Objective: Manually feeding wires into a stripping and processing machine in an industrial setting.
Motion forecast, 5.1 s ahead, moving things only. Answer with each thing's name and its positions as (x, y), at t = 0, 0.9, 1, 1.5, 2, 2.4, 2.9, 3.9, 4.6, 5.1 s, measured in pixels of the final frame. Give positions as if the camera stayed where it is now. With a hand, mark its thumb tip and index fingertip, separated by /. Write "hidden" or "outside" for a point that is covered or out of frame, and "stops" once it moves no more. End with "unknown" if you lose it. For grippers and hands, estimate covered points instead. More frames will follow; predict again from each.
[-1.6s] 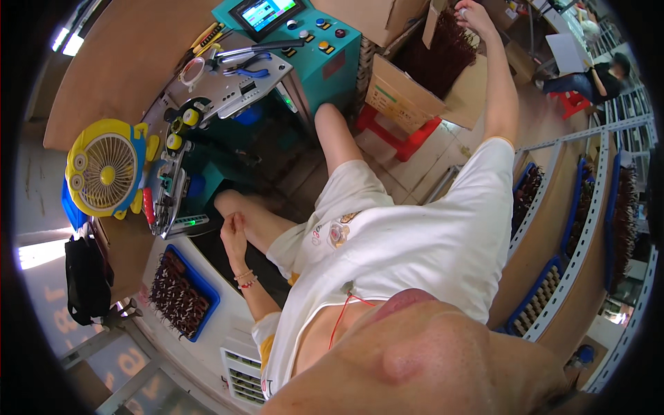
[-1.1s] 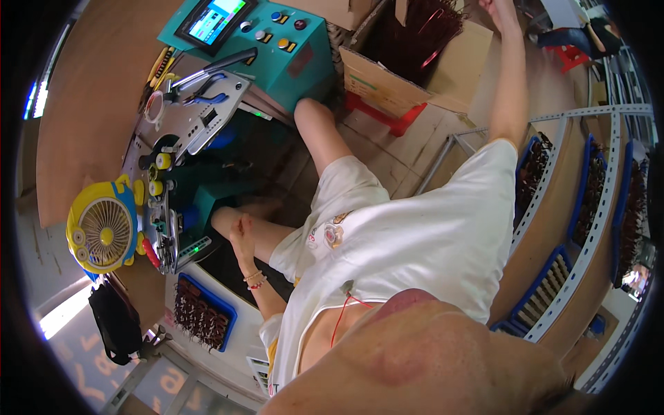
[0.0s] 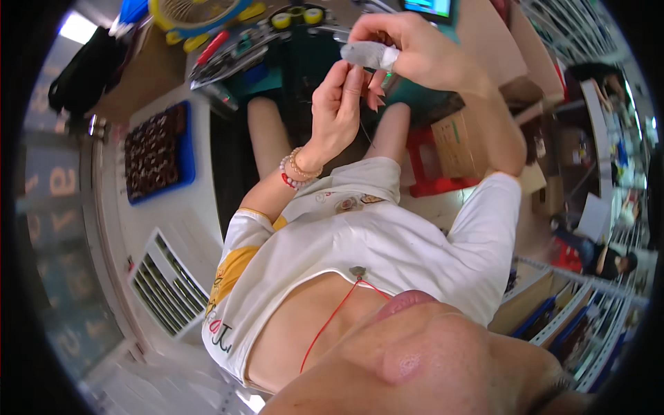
bundle of reddish copper wires: (363, 71) (305, 70) (307, 71) (330, 53) outside (293, 45) (305, 24) (304, 108) outside outside
left hand: (357, 72)/(371, 68) (311, 77)/(323, 88) (313, 77)/(325, 89) (319, 89)/(329, 83) outside (291, 76)/(289, 69) (308, 50)/(298, 48) (299, 56)/(311, 61) (304, 25)/(285, 15) (301, 26)/(288, 17)
right hand: (362, 58)/(351, 55) (323, 65)/(294, 50) (323, 66)/(297, 50) (342, 2)/outside unknown

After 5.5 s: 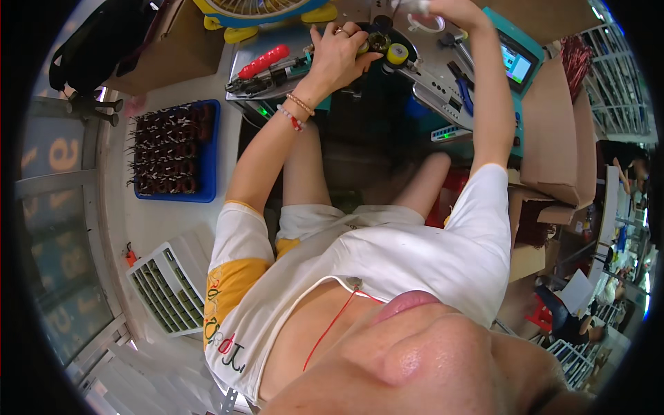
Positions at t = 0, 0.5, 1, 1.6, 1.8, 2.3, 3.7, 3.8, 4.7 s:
bundle of reddish copper wires: (394, 15) (387, 81) (402, 99) (377, 102) (395, 126) (409, 88) (415, 78) (406, 84) (411, 83)
left hand: (425, 59)/(419, 39) (410, 50)/(402, 29) (415, 54)/(407, 36) (410, 49)/(404, 29) (401, 38)/(399, 25) (333, 120)/(346, 127) (393, 97)/(401, 90) (382, 80)/(391, 72) (341, 16)/(320, 20)
right hand: (471, 20)/(458, 5) (390, 95)/(382, 96) outside (396, 99)/(390, 89) (413, 89)/(411, 79) (433, 8)/outside (452, 36)/(429, 5) (467, 42)/(451, 13) (430, 51)/(416, 34)

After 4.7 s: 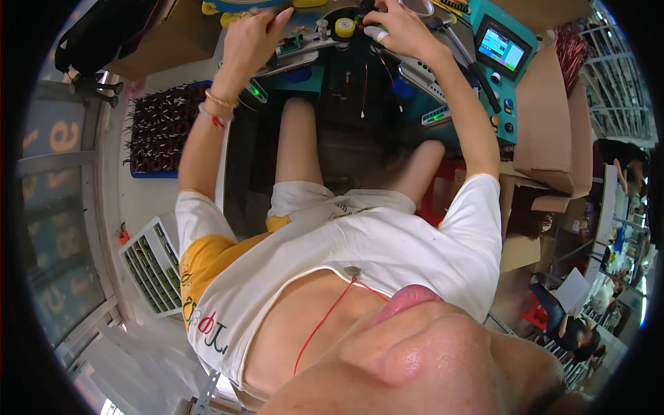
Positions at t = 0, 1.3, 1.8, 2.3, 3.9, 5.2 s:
bundle of reddish copper wires: (367, 64) (339, 70) (361, 72) (363, 58) stops
left hand: (291, 13)/(275, 21) (329, 89)/(349, 93) (361, 87)/(355, 65) (366, 78)/(369, 66) (365, 87)/(373, 67) (353, 98)/(358, 68)
right hand: (380, 32)/(366, 19) (357, 46)/(354, 40) (402, 23)/(384, 2) (373, 20)/(364, 3) (359, 9)/(355, 8) (377, 6)/outside

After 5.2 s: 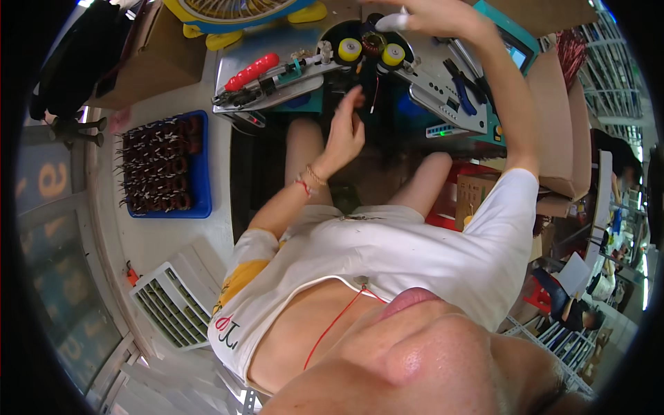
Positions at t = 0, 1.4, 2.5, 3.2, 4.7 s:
bundle of reddish copper wires: (375, 83) (356, 50) (330, 46) (369, 52) (369, 52)
left hand: (355, 118)/(359, 86) (314, 183)/(321, 177) (324, 184)/(333, 178) (403, 178)/(416, 157) (366, 148)/(373, 146)
right hand: (384, 23)/(369, 1) (342, 21)/(335, 6) (350, 53)/(339, 47) (441, 167)/(405, 171) unknown

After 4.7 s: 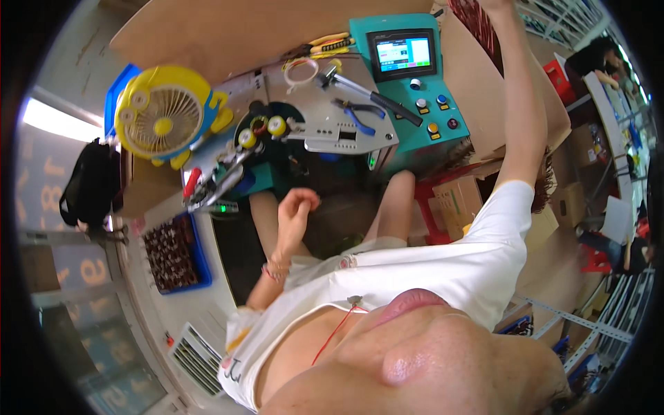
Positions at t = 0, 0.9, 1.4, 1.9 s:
long reddish copper wire strands: hidden (254, 234) (249, 171) (247, 90)
left hand: (310, 197)/(316, 194) (256, 234)/(265, 248) (282, 167)/(292, 148) (254, 71)/(261, 69)
right hand: outside (240, 88)/(203, 108) (123, 62)/(133, 69) outside

